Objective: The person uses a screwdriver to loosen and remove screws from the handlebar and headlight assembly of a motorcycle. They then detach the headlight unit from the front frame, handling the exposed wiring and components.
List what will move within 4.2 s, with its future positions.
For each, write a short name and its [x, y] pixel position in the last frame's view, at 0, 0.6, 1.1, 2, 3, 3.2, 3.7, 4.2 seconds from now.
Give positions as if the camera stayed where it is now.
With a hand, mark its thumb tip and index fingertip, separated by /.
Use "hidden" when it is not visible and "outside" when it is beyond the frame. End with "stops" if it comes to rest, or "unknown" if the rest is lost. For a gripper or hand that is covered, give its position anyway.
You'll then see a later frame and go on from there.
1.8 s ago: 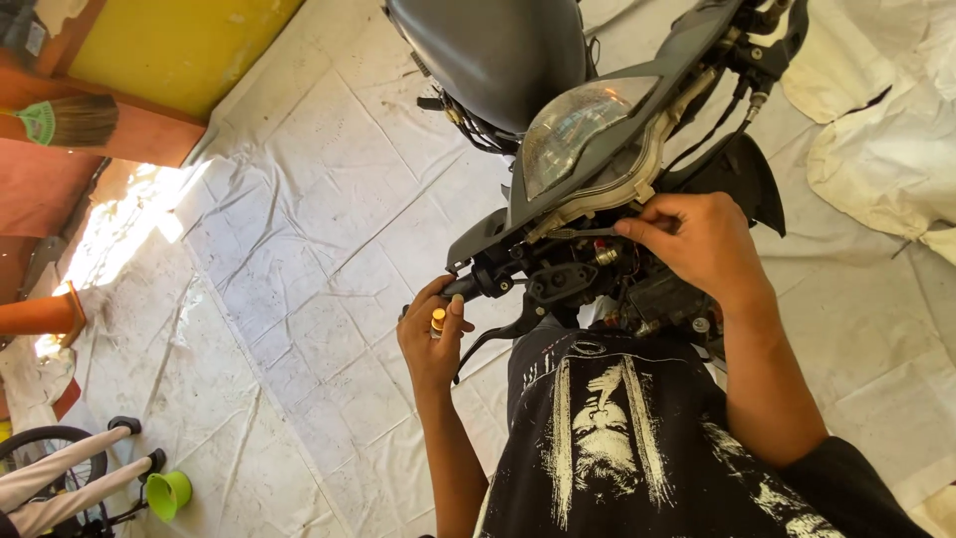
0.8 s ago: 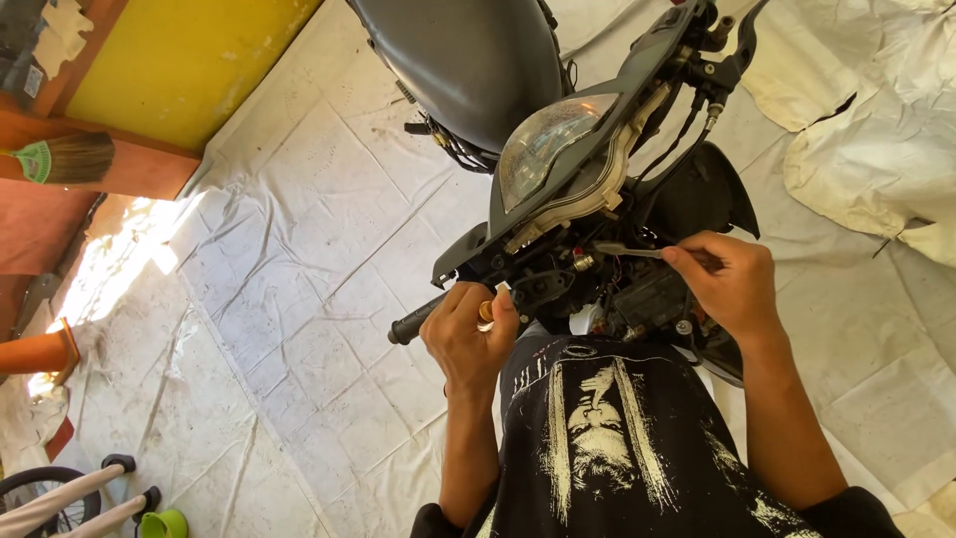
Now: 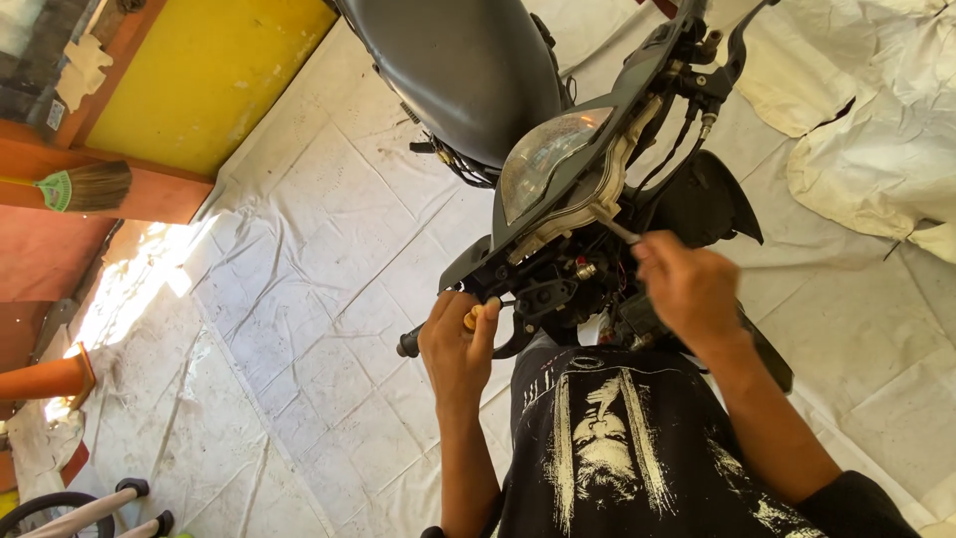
small grey cleaning brush: [630, 238] [618, 257] [596, 264] [649, 221] [645, 190] [644, 192] [631, 203] [648, 191]
yellow-handled screwdriver: [471, 318] [427, 336] [455, 343] stops
left hand: [493, 296]/[483, 325] [445, 323]/[436, 298] [479, 331]/[447, 283] [474, 332]/[443, 290] stops
right hand: [638, 249]/[643, 254] [623, 263]/[633, 272] [610, 274]/[617, 281] [666, 225]/[658, 246] [653, 197]/[646, 221] [655, 202]/[645, 222] [638, 207]/[633, 219] [653, 198]/[646, 213]

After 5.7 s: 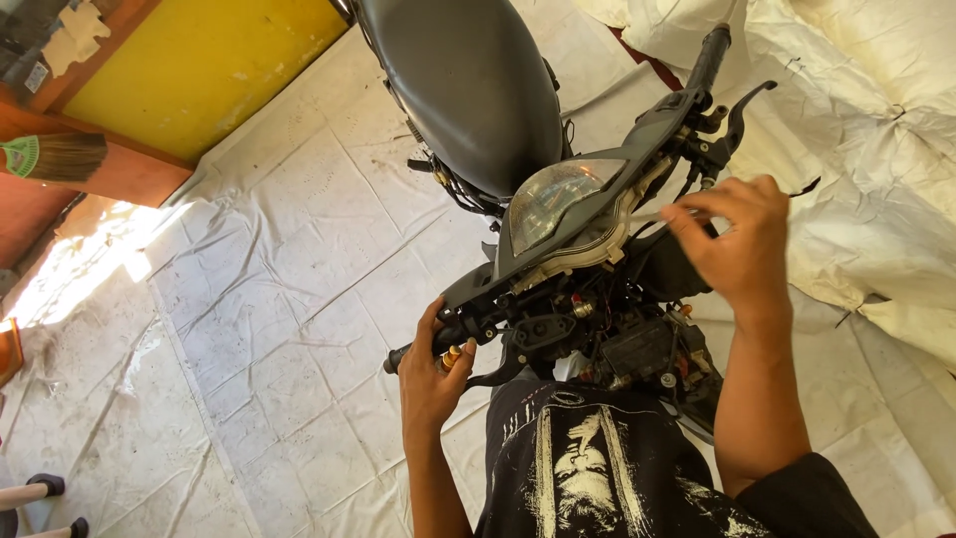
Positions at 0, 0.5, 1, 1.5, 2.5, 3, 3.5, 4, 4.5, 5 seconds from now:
small grey cleaning brush: [665, 215] [646, 217] [656, 194] [650, 228] [613, 230] [621, 222] [651, 249] [621, 272] [630, 261] [636, 254]
yellow-handled screwdriver: [451, 356] [454, 356] [452, 355] [456, 354] [459, 341] [462, 343] [464, 349] [458, 342] [451, 333] [432, 359]
left hand: [473, 345]/[441, 298] [477, 344]/[447, 298] [477, 344]/[445, 299] [479, 344]/[447, 298] [484, 332]/[451, 286] [486, 334]/[453, 287] [489, 339]/[453, 291] [467, 309]/[473, 348] [472, 311]/[460, 328] [454, 352]/[442, 309]
right hand: [659, 208]/[678, 206] [627, 213]/[641, 213] [639, 188]/[653, 188] [628, 221]/[651, 209] [598, 226]/[628, 222] [624, 216]/[649, 211] [649, 248]/[674, 246] [633, 267]/[653, 270] [645, 257]/[659, 259] [651, 250]/[664, 254]

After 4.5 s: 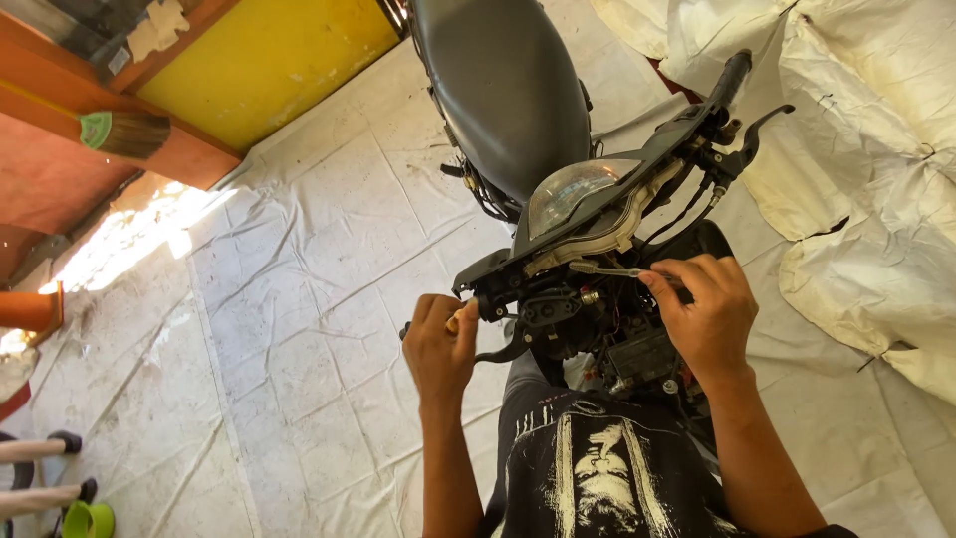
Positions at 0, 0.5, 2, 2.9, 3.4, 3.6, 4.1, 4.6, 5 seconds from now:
small grey cleaning brush: [627, 272] [634, 268] [636, 273] [668, 283] [621, 298] [636, 296] [633, 297] [626, 294] [637, 288]
yellow-handled screwdriver: [454, 321] [434, 349] [446, 371] [442, 370] [444, 373] [444, 373] [448, 372] [453, 374] [440, 374]
left hand: [476, 301]/[463, 318] [454, 343]/[448, 304] [460, 368]/[445, 305] [462, 370]/[443, 305] [466, 371]/[448, 309] [466, 369]/[446, 310] [469, 370]/[444, 307] [469, 378]/[439, 304] [460, 377]/[445, 302]
right hand: [641, 270]/[655, 272] [649, 266]/[660, 270] [627, 261]/[664, 277] [666, 275]/[702, 295] [674, 289]/[684, 310] [651, 291]/[658, 304] [644, 303]/[653, 307] [632, 298]/[639, 302] [644, 293]/[652, 295]

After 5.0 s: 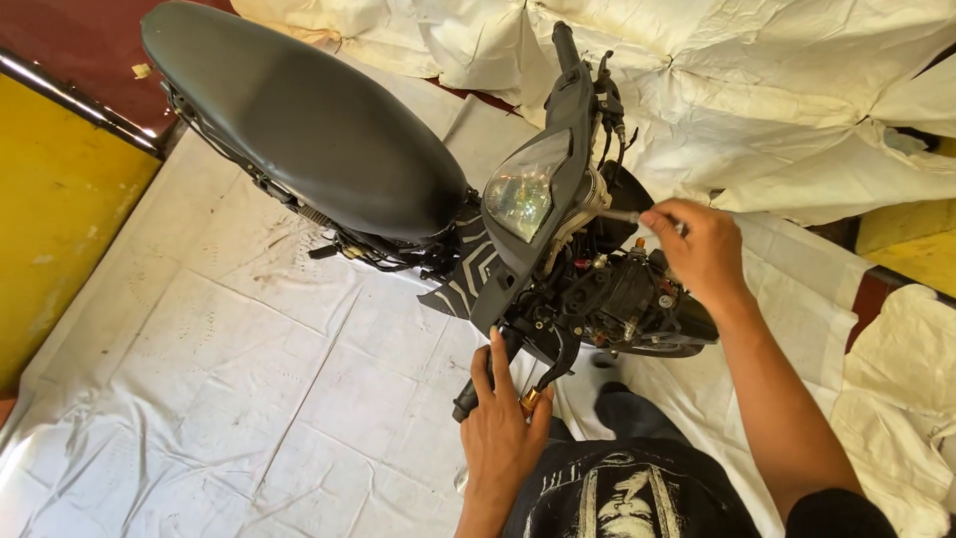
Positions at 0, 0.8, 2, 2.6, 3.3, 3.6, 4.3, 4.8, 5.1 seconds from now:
small grey cleaning brush: [633, 217] [583, 154] [587, 216] [576, 206] [579, 196] [585, 186] [590, 172] [605, 164] [597, 170]
yellow-handled screwdriver: [530, 402] [483, 374] [487, 401] [551, 434] [621, 232] [605, 243] [596, 265] [597, 321] [600, 298]
left hand: [546, 392]/[486, 335] [506, 357]/[460, 335] [498, 382]/[469, 352] [512, 399]/[523, 397] [601, 208]/[612, 231] [600, 216]/[596, 232] [594, 258]/[541, 226] [611, 287]/[593, 265] [609, 271]/[602, 251]
right hand: [644, 217]/[648, 215] [583, 167]/[576, 181] [603, 225]/[599, 232] [592, 210]/[587, 216] [596, 192]/[596, 207] [597, 180]/[595, 194] [603, 170]/[602, 175] [615, 160]/[613, 165] [611, 163]/[608, 170]

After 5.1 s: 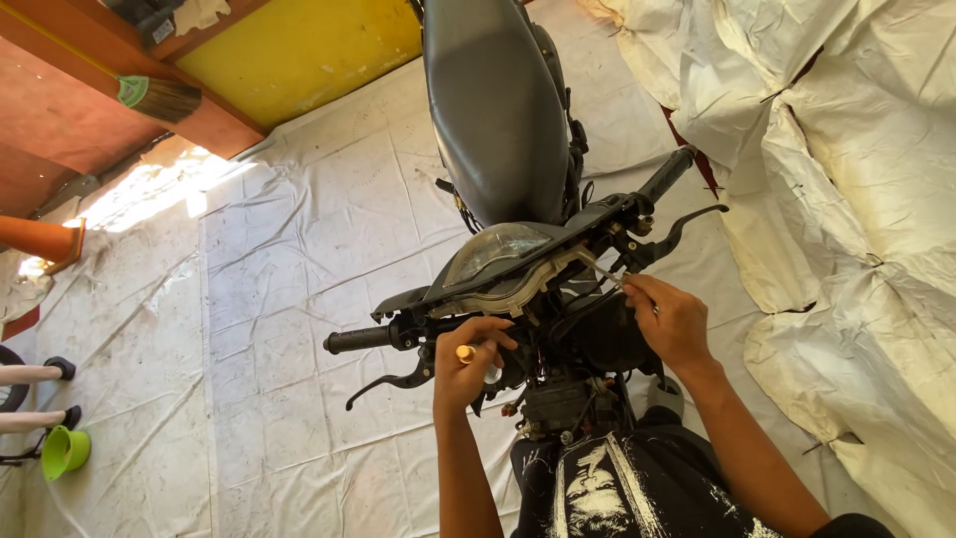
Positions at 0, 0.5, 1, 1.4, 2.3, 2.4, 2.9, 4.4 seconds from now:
small grey cleaning brush: [612, 278] [578, 276] [566, 292] [565, 292] [567, 289] [566, 293] [563, 289] [568, 285]
right hand: [630, 283]/[623, 286] [590, 292]/[584, 301] [576, 306]/[566, 317] [577, 309]/[568, 324] [577, 306]/[568, 317] [577, 309]/[568, 320] [573, 304]/[560, 315] [564, 296]/[551, 303]

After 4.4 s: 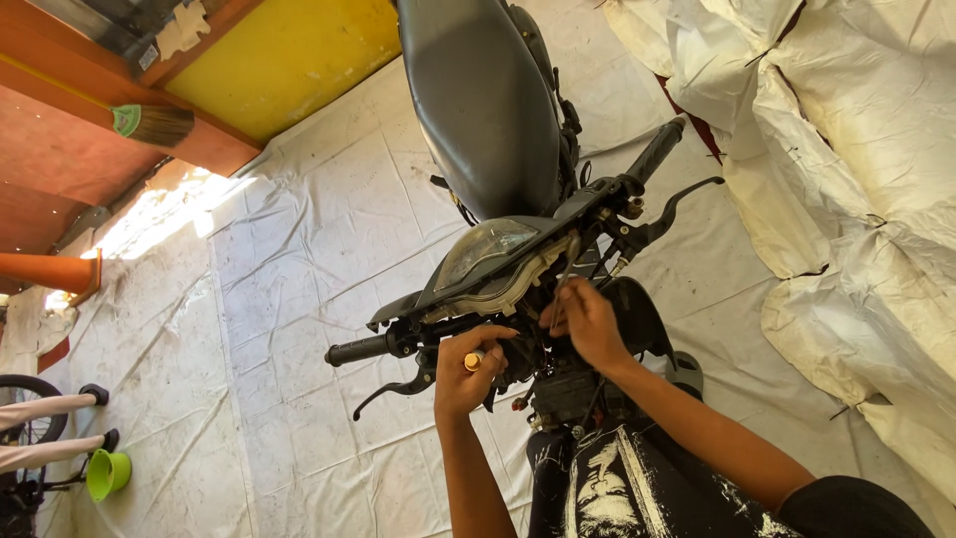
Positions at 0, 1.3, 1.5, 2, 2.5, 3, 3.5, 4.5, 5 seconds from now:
small grey cleaning brush: [568, 275] [548, 284] [557, 281] [545, 291] stops
right hand: [565, 287]/[553, 295] [553, 292]/[544, 300] [558, 287]/[548, 296] [547, 303]/[538, 312] [547, 297]/[537, 304] [562, 301]/[553, 313] [561, 302]/[551, 312] [561, 302]/[555, 308] [552, 298]/[542, 305]

